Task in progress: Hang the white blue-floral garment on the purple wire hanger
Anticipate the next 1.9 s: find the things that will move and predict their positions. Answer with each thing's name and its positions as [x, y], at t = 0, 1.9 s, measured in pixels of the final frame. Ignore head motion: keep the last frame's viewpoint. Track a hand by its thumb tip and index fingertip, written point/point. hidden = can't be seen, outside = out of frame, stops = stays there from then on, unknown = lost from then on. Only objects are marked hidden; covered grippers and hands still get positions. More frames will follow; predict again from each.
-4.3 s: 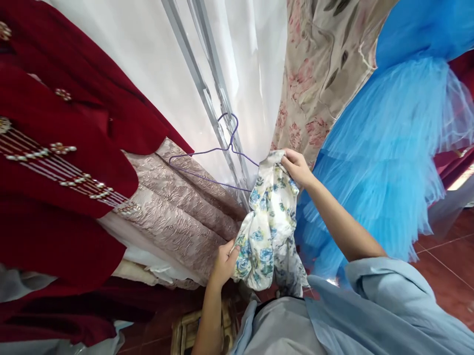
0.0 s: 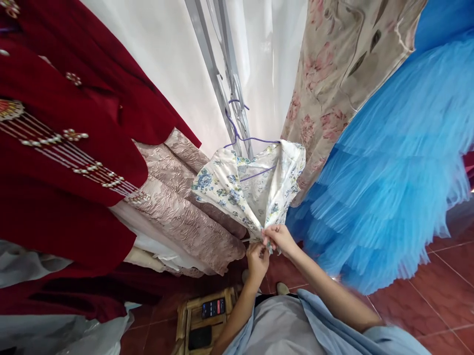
right hand: [260, 227]/[262, 236] [230, 226]/[229, 204]

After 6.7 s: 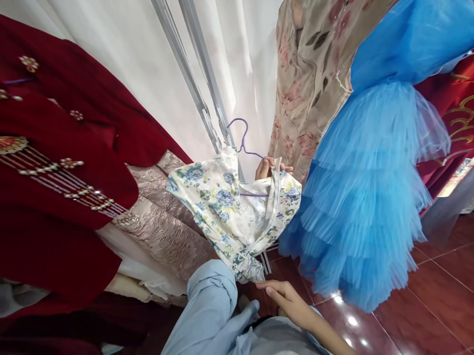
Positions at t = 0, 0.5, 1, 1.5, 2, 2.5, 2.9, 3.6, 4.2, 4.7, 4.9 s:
white blue-floral garment: hidden [236, 214] [239, 219] [240, 210] [238, 214] [242, 222] [239, 215] [229, 212] [250, 268] [271, 262] [266, 261]
right hand: [266, 289]/[255, 287] [260, 253]/[257, 250] [253, 260]/[256, 261] [255, 269]/[261, 275] [237, 184]/[243, 191] [233, 179]/[240, 185] [232, 179]/[240, 187] [238, 235]/[244, 239] [249, 247]/[253, 238] [278, 233]/[279, 240] [301, 225]/[304, 233]

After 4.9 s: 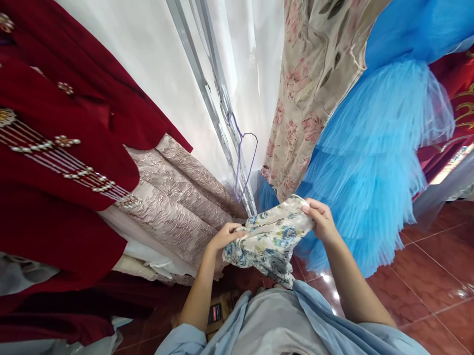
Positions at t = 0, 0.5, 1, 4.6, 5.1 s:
white blue-floral garment: [268, 240] [274, 231] [257, 210] [241, 207] [241, 207]
left hand: [248, 231]/[241, 238] [208, 214]/[212, 214] [220, 176]/[219, 175] unknown
right hand: [303, 206]/[306, 214] [321, 202]/[325, 212] [306, 182]/[305, 188] [254, 220]/[255, 221] [244, 210]/[248, 217]

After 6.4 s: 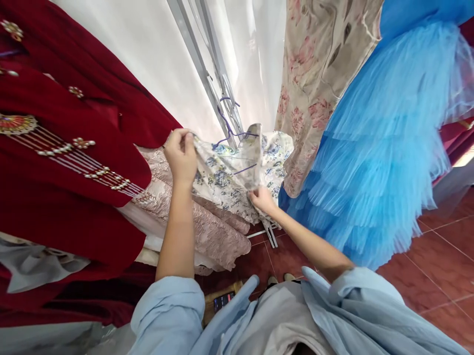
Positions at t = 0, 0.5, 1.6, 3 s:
white blue-floral garment: [241, 177] [248, 194] [256, 212] [235, 184]
left hand: [190, 134]/[193, 136] [200, 184]/[206, 186] [223, 226]/[223, 230] [204, 121]/[204, 117]
right hand: [250, 194]/[252, 199] [236, 218]/[235, 203] unknown

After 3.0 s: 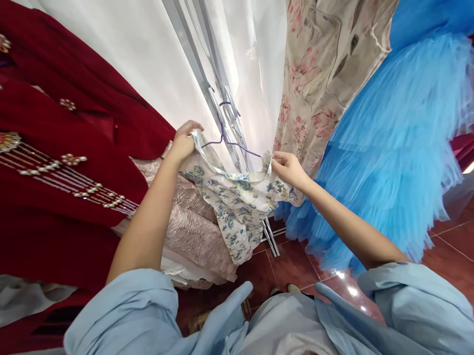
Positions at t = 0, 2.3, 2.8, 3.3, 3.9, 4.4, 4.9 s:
white blue-floral garment: [237, 197] [236, 212] [243, 204] [246, 202] [250, 208] [258, 199] [244, 191]
purple wire hanger: [224, 148] hidden [241, 155] stops
right hand: [266, 160]/[268, 168] [267, 245]/[266, 242] [257, 237]/[262, 239] [256, 218]/[257, 223] [240, 147]/[241, 156] [247, 165]/[250, 173] [253, 206]/[257, 212]

